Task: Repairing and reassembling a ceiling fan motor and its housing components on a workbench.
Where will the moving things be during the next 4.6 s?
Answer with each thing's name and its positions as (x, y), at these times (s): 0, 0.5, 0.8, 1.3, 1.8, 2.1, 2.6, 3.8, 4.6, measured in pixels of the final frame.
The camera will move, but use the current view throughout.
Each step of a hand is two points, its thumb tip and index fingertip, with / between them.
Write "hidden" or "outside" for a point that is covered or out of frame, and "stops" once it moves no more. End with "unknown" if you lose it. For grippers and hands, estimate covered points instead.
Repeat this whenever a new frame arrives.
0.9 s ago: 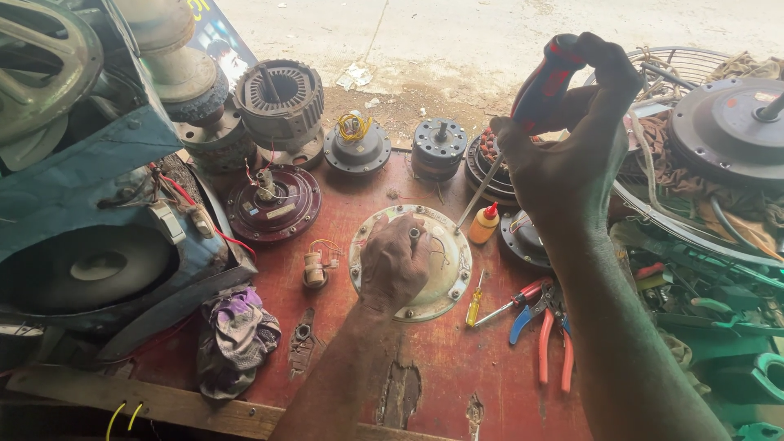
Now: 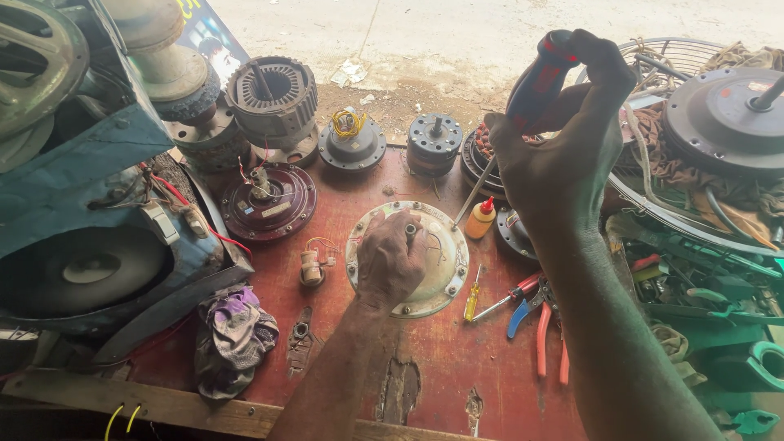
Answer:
large screwdriver with red and blue handle: (514, 126) (515, 129) (515, 127) (512, 127) (503, 144) (516, 134) (515, 142) (519, 138) (533, 129)
left hand: (421, 230)/(417, 223) (421, 230)/(416, 222) (422, 228)/(417, 218) (426, 228)/(419, 220) (426, 232)/(422, 223) (424, 231)/(420, 222) (460, 194)/(459, 168) (432, 232)/(422, 221) (421, 225)/(409, 210)
right hand: (494, 123)/(574, 50) (502, 112)/(565, 56) (500, 118)/(559, 53) (507, 61)/(542, 42) (516, 59)/(496, 85) (568, 27)/(522, 64) (587, 9)/(525, 74) (610, 11)/(542, 85) outside/(562, 67)

